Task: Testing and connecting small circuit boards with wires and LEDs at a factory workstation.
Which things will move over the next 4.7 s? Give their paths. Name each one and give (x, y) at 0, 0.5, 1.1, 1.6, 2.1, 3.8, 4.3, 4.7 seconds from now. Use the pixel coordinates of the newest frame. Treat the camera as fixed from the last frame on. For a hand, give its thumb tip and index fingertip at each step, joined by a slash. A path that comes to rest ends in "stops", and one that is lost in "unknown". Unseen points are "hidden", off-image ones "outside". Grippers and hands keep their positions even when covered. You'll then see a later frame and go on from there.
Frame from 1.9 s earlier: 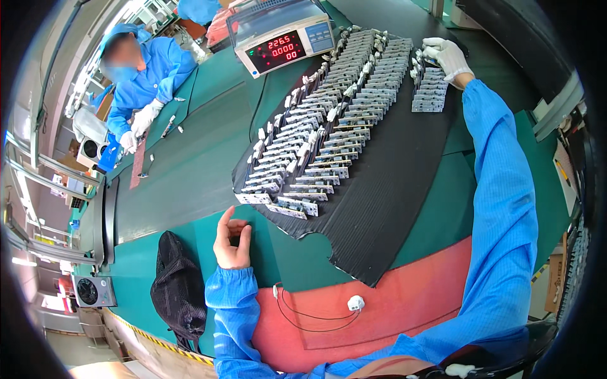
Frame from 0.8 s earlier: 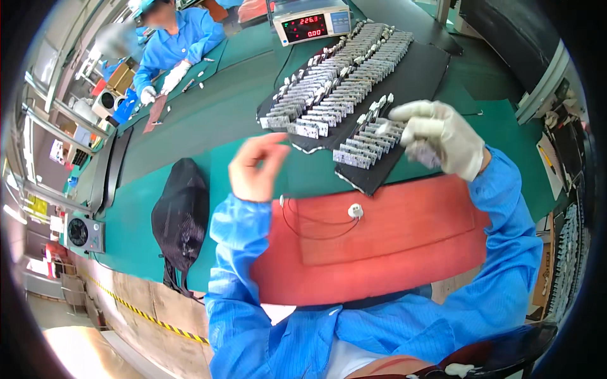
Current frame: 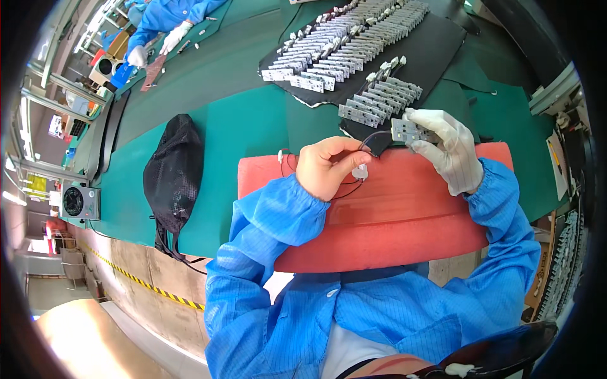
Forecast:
small LED circuit board with wire: (410, 132) (411, 151) (406, 145) (407, 136) (318, 81) (192, 88) stops
small LED circuit board with wire: (358, 116) (358, 116) (358, 116) (358, 116) (358, 116) (404, 151) (402, 144) (403, 138)
left hand: (366, 157)/(364, 151) (364, 176)/(363, 164) (362, 176)/(362, 160) (358, 173)/(358, 153) (273, 109)/(276, 106) (360, 173)/(359, 163) (361, 174)/(360, 159) (355, 171)/(354, 153)
right hand: (420, 141)/(411, 112) (434, 156)/(421, 136) (423, 134)/(415, 144) (425, 152)/(417, 122) (387, 137)/(382, 105) (430, 155)/(425, 136) (422, 134)/(412, 133) (423, 131)/(416, 132)

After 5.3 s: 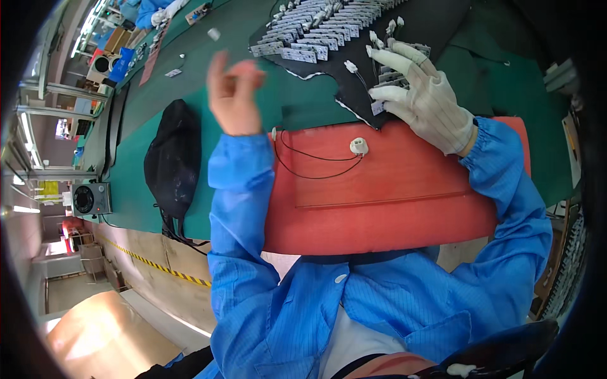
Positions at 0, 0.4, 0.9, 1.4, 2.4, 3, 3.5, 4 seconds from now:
small LED circuit board with wire: (384, 104) (413, 98) (412, 102) (409, 118) (403, 108) hidden hidden hidden
small LED circuit board with wire: (392, 86) (392, 86) (392, 86) (392, 86) (392, 86) (396, 97) (431, 146) (424, 106)
left hand: (245, 69)/(237, 59) (359, 118)/(358, 106) (360, 135)/(364, 123) (354, 143)/(358, 127) (350, 145)/(351, 129) (346, 104)/(345, 88) (387, 125)/(381, 116) (373, 140)/(366, 131)
right hand: (395, 102)/(382, 93) (416, 91)/(398, 84) (438, 122)/(416, 96) (429, 99)/(419, 101) (426, 98)/(415, 85) (400, 105)/(400, 103) (454, 116)/(437, 84) (441, 108)/(428, 97)

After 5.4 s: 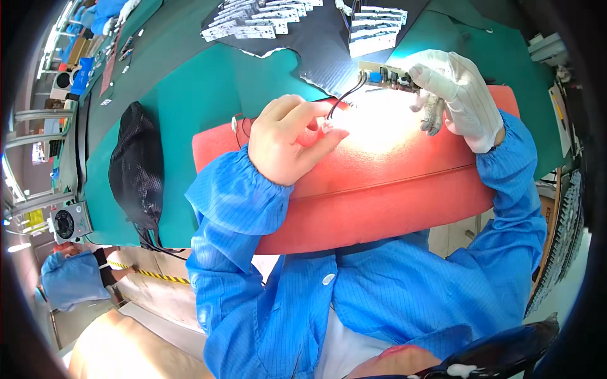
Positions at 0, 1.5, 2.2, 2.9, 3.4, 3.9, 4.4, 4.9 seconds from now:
small LED circuit board with wire: (372, 45) (386, 62) (381, 57) (384, 70) (377, 90) (374, 83) outside hidden
small LED circuit board with wire: (375, 33) (375, 33) (375, 33) (375, 33) (375, 33) (375, 33) (374, 41) (401, 82)
left hand: (337, 133)/(325, 114) (340, 115)/(344, 100) (330, 110)/(336, 98) (325, 126)/(333, 112) (325, 127)/(328, 113) (326, 127)/(326, 106) (188, 59)/(185, 51) (340, 115)/(341, 104)
right hand: (417, 69)/(404, 73) (422, 69)/(384, 53) (414, 55)/(386, 63) (417, 82)/(402, 64) (405, 70)/(391, 78) (407, 75)/(391, 67) (380, 48)/(371, 36) (430, 106)/(403, 74)

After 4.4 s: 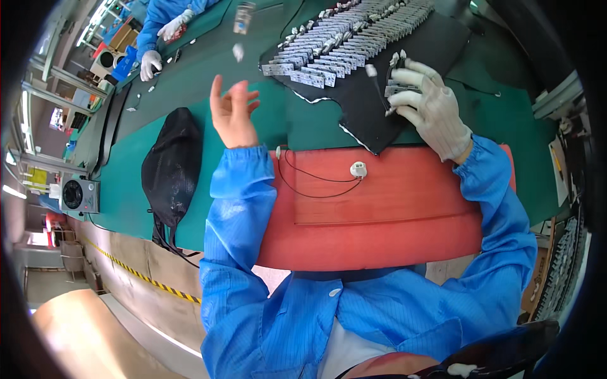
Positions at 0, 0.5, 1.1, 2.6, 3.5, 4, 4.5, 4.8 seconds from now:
small LED circuit board with wire: (398, 104) (414, 137) (403, 147) (208, 37) (208, 37) hidden hidden hidden
small LED circuit board with wire: hidden (399, 90) (399, 90) (400, 124) (415, 154) (408, 147) stops
small LED circuit board with wire: hidden (402, 83) (402, 83) (400, 132) (410, 154) (422, 147) stops
small LED circuit board with wire: hidden (404, 77) hidden (404, 140) (417, 170) (442, 162) stops
left hand: (252, 86)/(249, 78) (365, 159)/(367, 150) (358, 170)/(359, 150) (354, 142)/(354, 117) (369, 172)/(357, 158) (361, 173)/(359, 160) stops
right hand: (402, 109)/(396, 99) (432, 156)/(416, 131) (423, 134)/(414, 139) (414, 116)/(391, 103) (430, 159)/(414, 140) (424, 122)/(431, 153) (423, 121)/(429, 150) (422, 120)/(427, 149)

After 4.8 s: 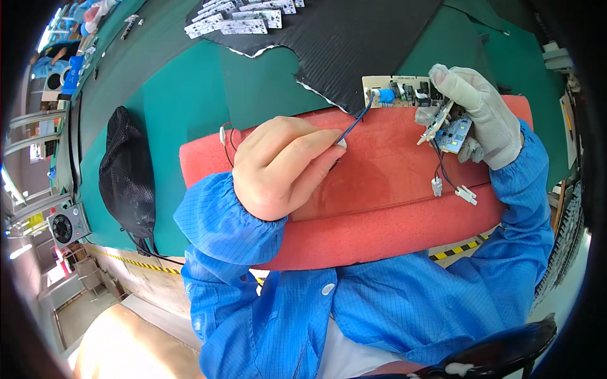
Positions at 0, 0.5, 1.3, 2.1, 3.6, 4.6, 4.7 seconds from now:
small LED circuit board with wire: (398, 92) (369, 57) (106, 70) stops
small LED circuit board with wire: (435, 121) (443, 100) (417, 98) (398, 95) (120, 27) stops
small LED circuit board with wire: (453, 134) (458, 119) (456, 165) (461, 139) (425, 139) (401, 102) (400, 102)
left hand: (334, 152)/(334, 136) (289, 100)/(285, 89) (329, 131)/(335, 116) (329, 150)/(334, 136) (361, 132)/(364, 120) (327, 138)/(325, 120) (326, 138)/(325, 121)
right hand: (430, 67)/(435, 105) (463, 67)/(420, 80) (450, 131)/(424, 104) (443, 97)/(436, 112) (468, 169)/(436, 128) (425, 74)/(419, 85) (426, 74)/(417, 84)

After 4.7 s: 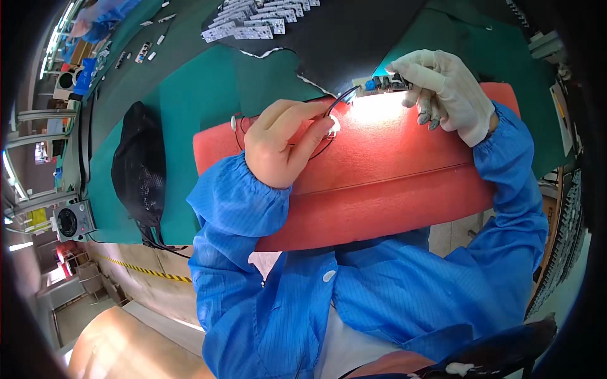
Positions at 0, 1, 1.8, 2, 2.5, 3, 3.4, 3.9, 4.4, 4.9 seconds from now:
small LED circuit board with wire: (381, 85) (196, 21) (130, 44) (130, 44) (130, 44) hidden hidden hidden hidden hidden
small LED circuit board with wire: hidden hidden (345, 62) (358, 65) (385, 76) (394, 96) (380, 82) (381, 77) (380, 72) (207, 8)
small LED circuit board with wire: hidden hidden (359, 50) (363, 53) (371, 47) (371, 47) (371, 47) (371, 47) (371, 47) (356, 53)
row of stacked LED circuit boards: (266, 6) (266, 6) outside outside (320, 0) stops
left hand: (324, 123)/(322, 107) (184, 70)/(192, 64) (227, 66)/(229, 58) (285, 66)/(287, 55) (328, 108)/(332, 97) (331, 134)/(331, 117) (326, 131)/(325, 113) (317, 128)/(319, 111) (335, 128)/(330, 108) (201, 64)/(204, 55)
right hand: (405, 64)/(401, 77) (353, 33)/(339, 7) (380, 59)/(362, 39) (385, 59)/(376, 48) (414, 84)/(392, 71) (422, 94)/(407, 85) (407, 63)/(401, 80) (408, 56)/(392, 71) (415, 63)/(402, 78) (380, 53)/(371, 42)

